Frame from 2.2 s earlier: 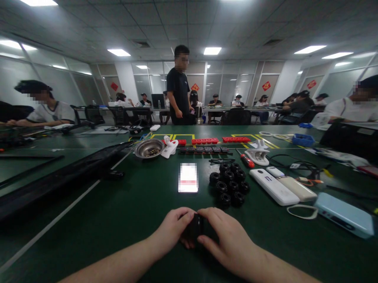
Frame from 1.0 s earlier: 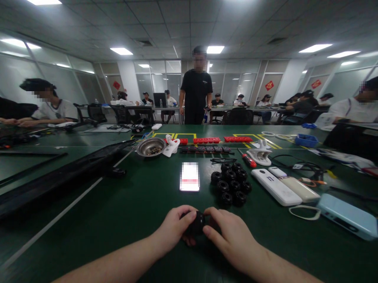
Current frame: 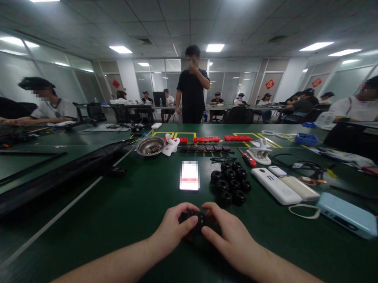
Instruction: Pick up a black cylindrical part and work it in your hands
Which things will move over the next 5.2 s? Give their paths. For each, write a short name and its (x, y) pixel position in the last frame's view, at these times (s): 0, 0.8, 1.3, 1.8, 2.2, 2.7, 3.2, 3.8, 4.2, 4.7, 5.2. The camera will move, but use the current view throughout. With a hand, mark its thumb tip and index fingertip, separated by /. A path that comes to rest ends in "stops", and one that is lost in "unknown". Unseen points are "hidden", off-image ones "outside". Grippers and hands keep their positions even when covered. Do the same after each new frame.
right hand: (203, 229)/(201, 213) (205, 237)/(199, 205) (205, 227)/(201, 204) (204, 229)/(200, 202) (204, 224)/(199, 205) (203, 231)/(199, 204) (202, 226)/(200, 205) (203, 225)/(201, 208) (205, 237)/(197, 214) (202, 232)/(199, 216) (201, 223)/(202, 224)

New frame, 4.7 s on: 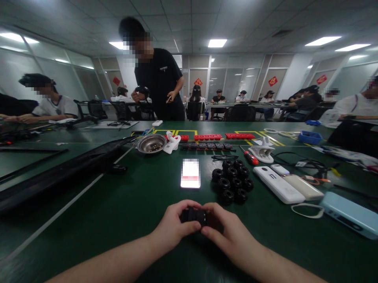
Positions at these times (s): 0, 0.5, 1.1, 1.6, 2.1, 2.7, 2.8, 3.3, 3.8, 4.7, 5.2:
left hand: (201, 224)/(200, 208) (203, 224)/(201, 208) (201, 217)/(201, 208) (199, 213)/(200, 209) (202, 218)/(202, 211) (199, 213)/(200, 208) stops
right hand: (204, 230)/(200, 214) (203, 221)/(204, 222) (203, 231)/(200, 216) (204, 231)/(201, 216) (203, 227)/(200, 218) (204, 228)/(201, 211) (205, 223)/(202, 211) (203, 226)/(201, 211) (203, 229)/(201, 210) stops

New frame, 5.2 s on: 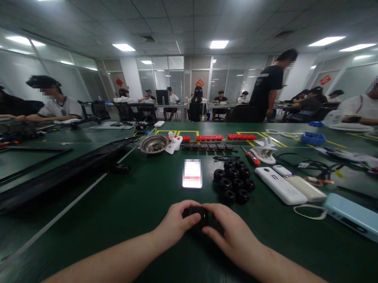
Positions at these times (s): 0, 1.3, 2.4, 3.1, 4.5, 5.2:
right hand: (207, 229)/(200, 209) (206, 219)/(203, 215) (205, 222)/(203, 221) (205, 231)/(201, 212) (207, 225)/(202, 212) (205, 227)/(201, 210)

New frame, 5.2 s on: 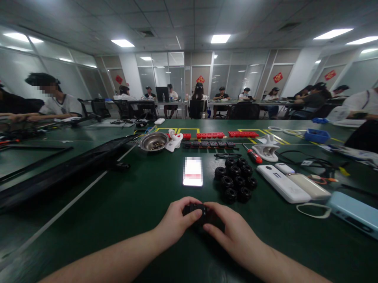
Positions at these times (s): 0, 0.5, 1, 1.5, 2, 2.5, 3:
right hand: (206, 226)/(202, 208) (207, 224)/(203, 213) (206, 222)/(204, 219) (207, 221)/(203, 215) (206, 223)/(204, 211) stops

